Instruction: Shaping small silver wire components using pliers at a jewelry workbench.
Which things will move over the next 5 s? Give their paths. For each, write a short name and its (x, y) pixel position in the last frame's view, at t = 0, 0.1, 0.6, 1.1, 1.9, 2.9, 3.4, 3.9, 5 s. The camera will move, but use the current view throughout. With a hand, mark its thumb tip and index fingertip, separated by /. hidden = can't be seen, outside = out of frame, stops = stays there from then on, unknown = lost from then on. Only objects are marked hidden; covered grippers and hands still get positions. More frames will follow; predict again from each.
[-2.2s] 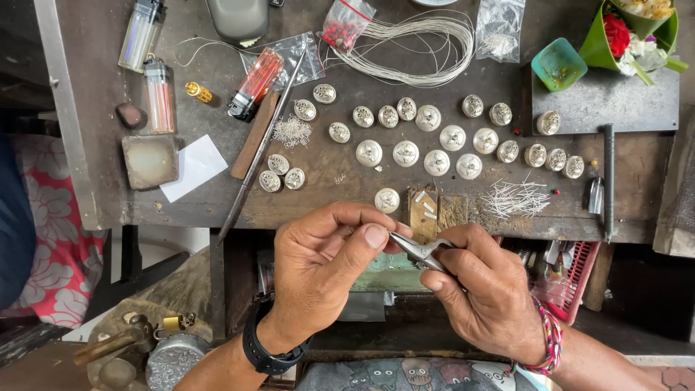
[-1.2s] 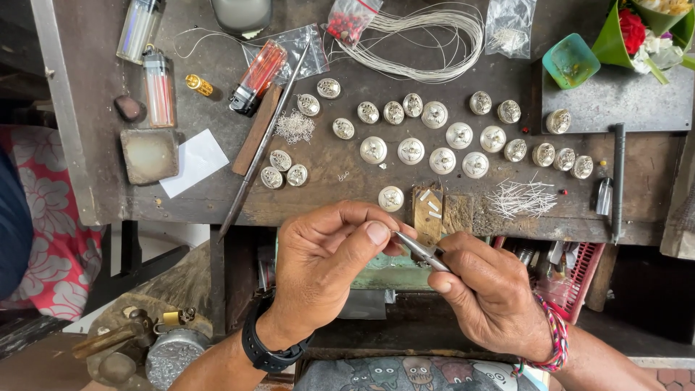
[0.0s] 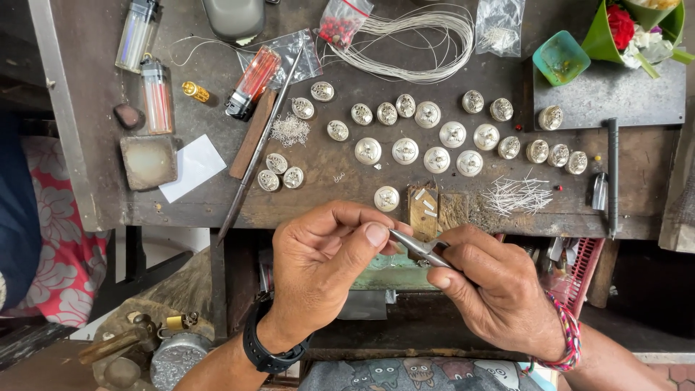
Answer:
steel pliers: (426, 253) (429, 256) (441, 262) (439, 263) (439, 264) (435, 261) (429, 263) (432, 250) (430, 249)
small silver wire piece: hidden hidden (400, 239) (399, 240) (400, 242) (394, 238) (387, 241) (384, 228) (383, 226)
left hand: (380, 231)/(390, 227) (385, 235)/(394, 230) (406, 241)/(409, 222) (403, 242)/(405, 227) (402, 244)/(406, 230) (383, 239)/(393, 229) (381, 231)/(384, 240) (376, 223)/(379, 233) (374, 223)/(379, 230)
right hand: (438, 276)/(445, 271) (445, 279)/(448, 277) (458, 281)/(458, 288) (452, 282)/(460, 288) (456, 283)/(456, 290) (451, 282)/(463, 289) (442, 283)/(447, 280) (434, 264)/(466, 260) (427, 260)/(464, 260)

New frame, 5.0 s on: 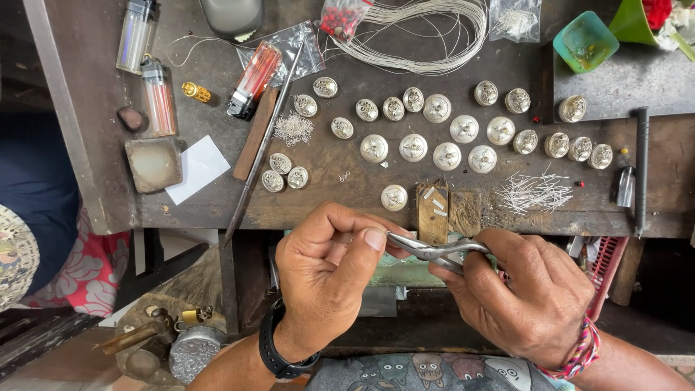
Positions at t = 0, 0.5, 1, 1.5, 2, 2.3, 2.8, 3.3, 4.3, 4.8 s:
steel pliers: (439, 254) (437, 253) (436, 253) (438, 253) (430, 263) (429, 263) (426, 267) (421, 269) (449, 334) (633, 239)
left hand: (377, 233)/(383, 239) (373, 231)/(375, 241) (373, 231)/(375, 241) (375, 231)/(377, 241) (374, 232)/(383, 240) (375, 233)/(384, 241) (374, 237)/(383, 245) (374, 239)/(381, 245) (333, 195)/(333, 186) (450, 259)/(423, 243)
right hand: (436, 266)/(475, 266) (434, 264)/(474, 268) (434, 264)/(473, 268) (436, 263)/(474, 272) (441, 289)/(453, 289) (440, 289)/(447, 287) (436, 291)/(451, 299) (431, 294)/(444, 303) (463, 368)/(475, 352) (659, 280)/(692, 289)

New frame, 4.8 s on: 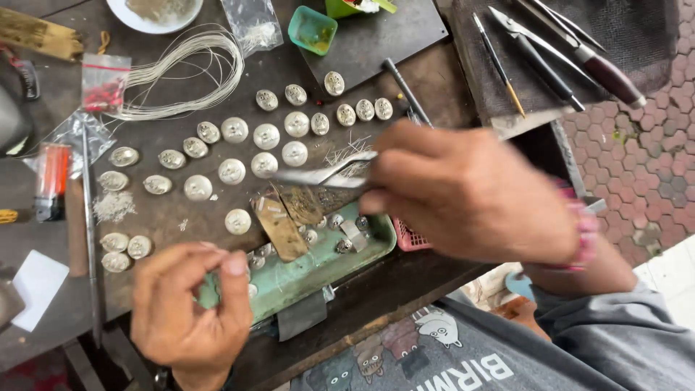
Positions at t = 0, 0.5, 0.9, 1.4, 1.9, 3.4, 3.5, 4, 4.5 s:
steel pliers: (331, 177) (402, 133) (399, 137) (393, 141) (383, 148) (312, 269) (313, 269) (327, 271) (335, 235)
small silver wire piece: hidden hidden hidden hidden (335, 151) (276, 285) (277, 285) (278, 284) hidden
left hand: (240, 256)/(218, 253) (298, 261)/(286, 263) (296, 266)/(283, 268) (300, 268)/(285, 268) (267, 249)/(252, 237) (271, 288)/(260, 270) (269, 290)/(259, 269) (271, 300)/(284, 270) (252, 276)/(255, 269)
right hand: (363, 198)/(390, 193) (416, 149)/(452, 149) (415, 154)/(451, 151) (408, 155)/(447, 158) (407, 168)/(435, 162) (286, 272)/(286, 280) (289, 272)/(288, 283) (290, 266)/(307, 280) (311, 262)/(308, 253)

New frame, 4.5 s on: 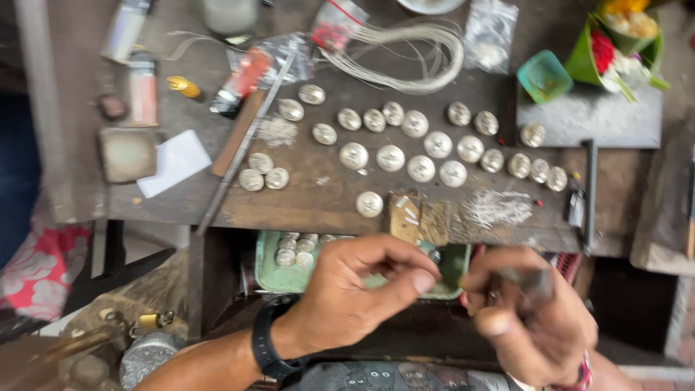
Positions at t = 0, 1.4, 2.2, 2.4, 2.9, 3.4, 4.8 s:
steel pliers: (527, 285) (436, 282) (439, 282) (440, 283) (445, 283) (440, 268) (444, 266)
left hand: (431, 279)/(433, 273) (402, 254)/(410, 249) (400, 265)/(409, 259) (402, 265)/(411, 259) (406, 270)/(410, 260) (403, 267)/(404, 254) (406, 261)/(417, 245)
right hand: (487, 296)/(474, 282) (458, 289)/(465, 316) (465, 301)/(453, 327) (467, 299)/(476, 322) (462, 305)/(462, 313) (443, 289)/(452, 275) (447, 291)/(464, 271)

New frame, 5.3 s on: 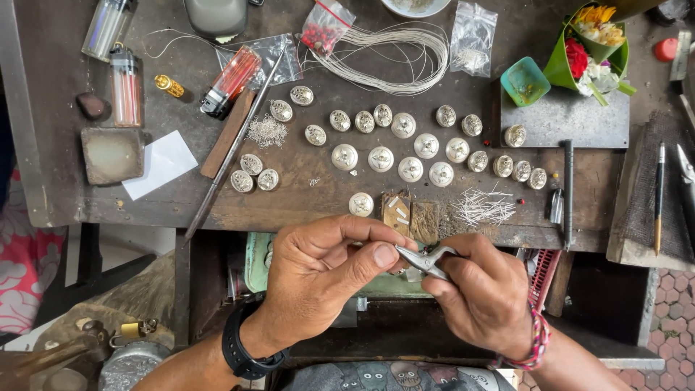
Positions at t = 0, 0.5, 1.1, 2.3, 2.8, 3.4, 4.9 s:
steel pliers: (428, 262) (443, 272) (454, 271) (434, 269) (430, 271) (429, 269) (417, 272)
small silver wire piece: (395, 247) (400, 259) (409, 257) (398, 248) (395, 250) (395, 248) (385, 245)
left hand: (393, 253)/(400, 242) (396, 256)/(401, 257) (403, 260)/(420, 252) (395, 251)/(407, 245) (391, 242)/(406, 245) (392, 241)/(405, 246) (378, 236)/(393, 242)
right hand: (431, 285)/(444, 269) (463, 292)/(475, 289) (477, 291)/(475, 295) (448, 292)/(452, 291) (445, 292)/(451, 294) (443, 291)/(453, 292) (434, 289)/(421, 317)

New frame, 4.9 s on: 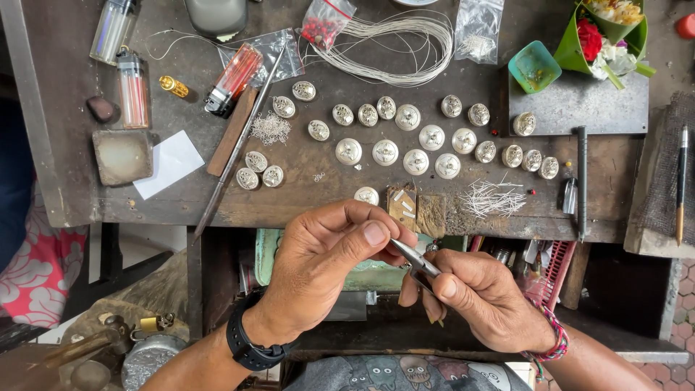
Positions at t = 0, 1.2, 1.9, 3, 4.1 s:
small silver wire piece: (391, 240) (397, 247) (392, 248) (405, 245) (399, 236)
left hand: (383, 231)/(398, 237) (388, 236)/(393, 232) (383, 234)/(387, 234) (403, 253)/(409, 230) (401, 241)/(408, 232)
right hand: (441, 283)/(429, 311) (459, 281)/(470, 311) (445, 289)/(457, 310) (457, 289)/(468, 313) (444, 277)/(448, 273)

